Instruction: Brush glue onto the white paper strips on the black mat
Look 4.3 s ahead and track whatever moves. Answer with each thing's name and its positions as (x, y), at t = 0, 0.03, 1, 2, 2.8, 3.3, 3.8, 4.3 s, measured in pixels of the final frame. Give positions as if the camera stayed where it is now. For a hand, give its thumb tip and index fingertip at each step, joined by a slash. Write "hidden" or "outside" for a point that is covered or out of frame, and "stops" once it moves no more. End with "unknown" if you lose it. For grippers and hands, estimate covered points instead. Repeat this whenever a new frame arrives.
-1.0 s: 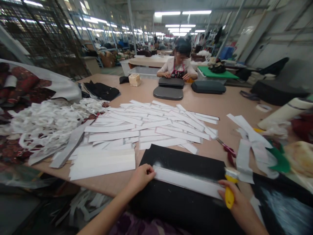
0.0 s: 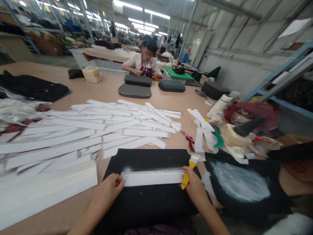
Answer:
yellow-handled glue brush: (189, 170) (189, 171) (156, 175) hidden (123, 171) (188, 173) (197, 169) (207, 169)
left hand: (121, 180)/(120, 184) (122, 180)/(120, 184) (131, 194)/(139, 185) (145, 198)/(148, 185) (143, 197)/(149, 188) (134, 195)/(147, 186) (163, 179)/(163, 183) (185, 175)/(184, 178)
right hand: (187, 177)/(182, 169) (188, 177)/(182, 169) (161, 170)/(159, 172) unknown

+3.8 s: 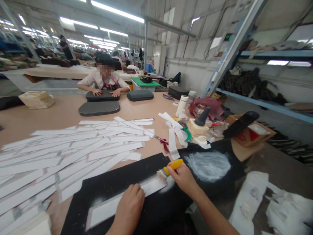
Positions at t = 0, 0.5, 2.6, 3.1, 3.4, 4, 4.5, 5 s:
yellow-handled glue brush: (169, 170) (176, 166) (168, 175) (168, 176) (168, 177) (168, 179) stops
white paper strip: (128, 199) (128, 199) hidden (58, 109) (119, 148) (107, 152) stops
red patterned fabric strip with white backing: (126, 193) (126, 193) hidden (58, 109) (119, 148) (107, 152) stops
red patterned fabric strip with white backing: hidden hidden (144, 183) (147, 183) (148, 183) (152, 182) (139, 185) (132, 196)
left hand: (140, 194)/(141, 199) (162, 180)/(163, 182) unknown
right hand: (169, 166)/(168, 168) (175, 164)/(174, 164) (168, 183)/(162, 179) unknown

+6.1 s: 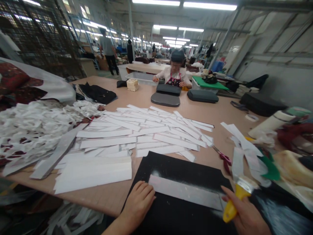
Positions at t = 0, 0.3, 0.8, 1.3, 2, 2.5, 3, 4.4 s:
yellow-handled glue brush: (238, 197) (168, 177) (262, 203) outside (157, 177) (237, 198) (208, 187) (132, 177)
right hand: (229, 204)/(219, 188) (167, 177)/(164, 176) (264, 198)/(256, 198) outside/(304, 219) (155, 176)/(156, 179) (234, 195)/(231, 196) (207, 188)/(204, 183) (135, 181)/(126, 180)

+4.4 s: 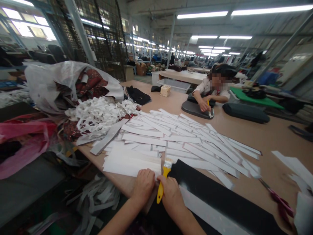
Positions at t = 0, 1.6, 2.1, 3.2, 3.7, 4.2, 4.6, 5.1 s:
yellow-handled glue brush: (163, 180) (162, 183) (250, 212) hidden outside outside outside outside
white paper strip: (130, 170) hidden (225, 195) (219, 222) (215, 219) (213, 217) (215, 217) (217, 220)
right hand: (166, 185)/(158, 181) (165, 188)/(157, 184) (232, 217)/(235, 203) unknown

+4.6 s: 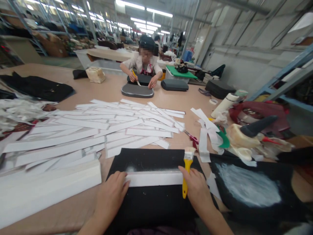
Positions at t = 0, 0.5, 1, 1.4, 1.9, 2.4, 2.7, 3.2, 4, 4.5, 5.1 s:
yellow-handled glue brush: (187, 172) (183, 170) (194, 170) (121, 180) (126, 171) (172, 162) (204, 162) (210, 166) (218, 174) (197, 179) (195, 176)
red patterned fabric strip with white backing: (155, 172) (155, 172) (155, 172) (155, 172) (155, 172) (155, 172) (155, 172) (155, 172) (155, 172) (162, 175) (124, 134)
white paper strip: (155, 179) (156, 180) (156, 180) (156, 180) (156, 180) (156, 180) (156, 180) (156, 180) (156, 180) (163, 177) (124, 135)
left hand: (127, 180)/(127, 179) (137, 196)/(143, 189) (139, 195)/(145, 186) (147, 197)/(150, 186) (149, 198)/(150, 189) (141, 197)/(149, 185) (138, 192)/(149, 184) (145, 184)/(148, 187) (188, 174)/(187, 177) (173, 163)/(173, 164) unknown
right hand: (187, 177)/(178, 167) (182, 165)/(181, 167) (193, 170)/(191, 168) (118, 178)/(123, 177) (125, 168)/(128, 168) (167, 163)/(169, 165) (197, 163)/(198, 167) (207, 168)/(207, 170) (218, 176)/(213, 169) (195, 180)/(190, 176) (188, 180)/(187, 174)

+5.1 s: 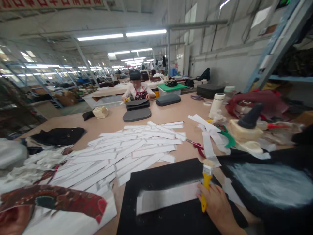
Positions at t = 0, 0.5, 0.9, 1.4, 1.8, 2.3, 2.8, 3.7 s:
yellow-handled glue brush: (206, 185) (198, 187) (191, 190) (181, 193) (143, 192) (149, 195) (206, 180) (163, 190)
red patterned fabric strip with white backing: (129, 159) (99, 136) (151, 151) (130, 166) hidden hidden hidden hidden
white paper strip: (129, 159) (99, 136) (151, 151) (130, 166) hidden hidden hidden hidden

